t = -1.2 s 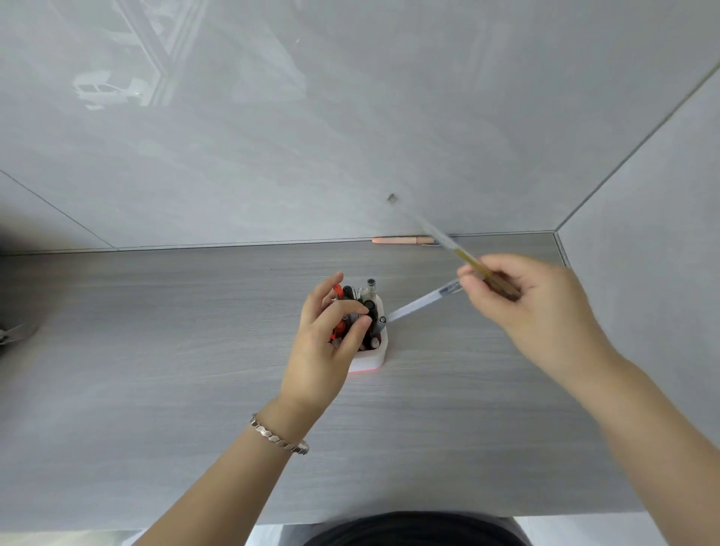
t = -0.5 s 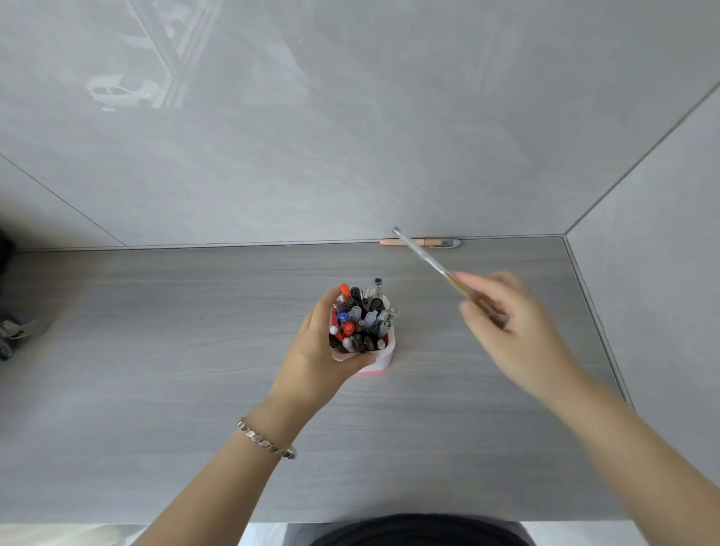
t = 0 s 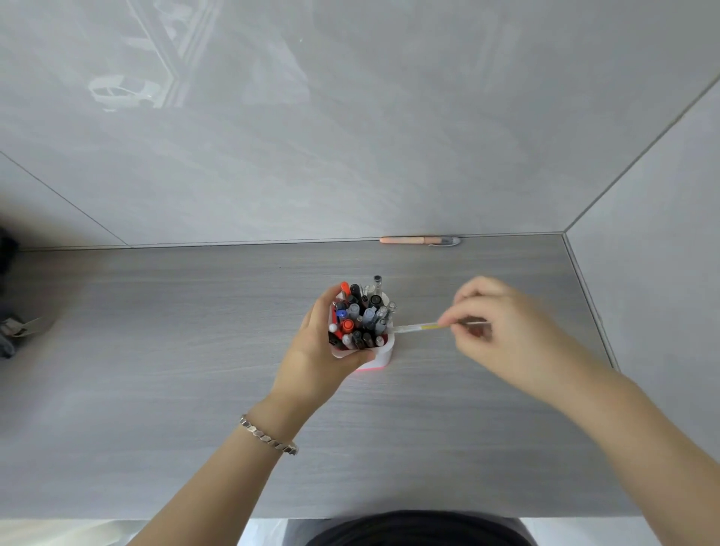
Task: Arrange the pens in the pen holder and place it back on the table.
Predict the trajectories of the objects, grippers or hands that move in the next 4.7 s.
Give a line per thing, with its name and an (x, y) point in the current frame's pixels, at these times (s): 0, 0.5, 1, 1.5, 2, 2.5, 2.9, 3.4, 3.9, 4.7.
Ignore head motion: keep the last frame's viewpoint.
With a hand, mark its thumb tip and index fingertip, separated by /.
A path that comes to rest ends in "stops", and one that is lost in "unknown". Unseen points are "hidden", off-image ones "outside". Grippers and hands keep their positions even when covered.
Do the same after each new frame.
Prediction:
white pen holder with pink base: (362, 333) (361, 332) (361, 329) (372, 319) (372, 319) (358, 326) (358, 330) (366, 338) (222, 322) (132, 261)
clear pen with yellow-brown grip: (436, 325) (388, 314) hidden hidden hidden hidden hidden hidden hidden hidden
peach pen with clear cap: (420, 240) (420, 240) (416, 239) (443, 293) (439, 282) (392, 281) hidden hidden hidden hidden
left hand: (374, 352)/(346, 286) (374, 351)/(345, 285) (374, 352)/(344, 286) (404, 322)/(394, 288) (377, 315)/(384, 313) (387, 363)/(340, 281) (382, 363)/(344, 291) (383, 367)/(348, 292) (240, 345)/(204, 269) (123, 278)/(78, 242)
right hand: (452, 327)/(433, 330) (406, 321)/(389, 301) (434, 251)/(435, 233) (449, 304)/(450, 299) (437, 293)/(448, 283) (384, 283)/(382, 268) (363, 292)/(358, 286) (367, 305)/(367, 303) (361, 317)/(359, 328) (298, 315)/(304, 321)

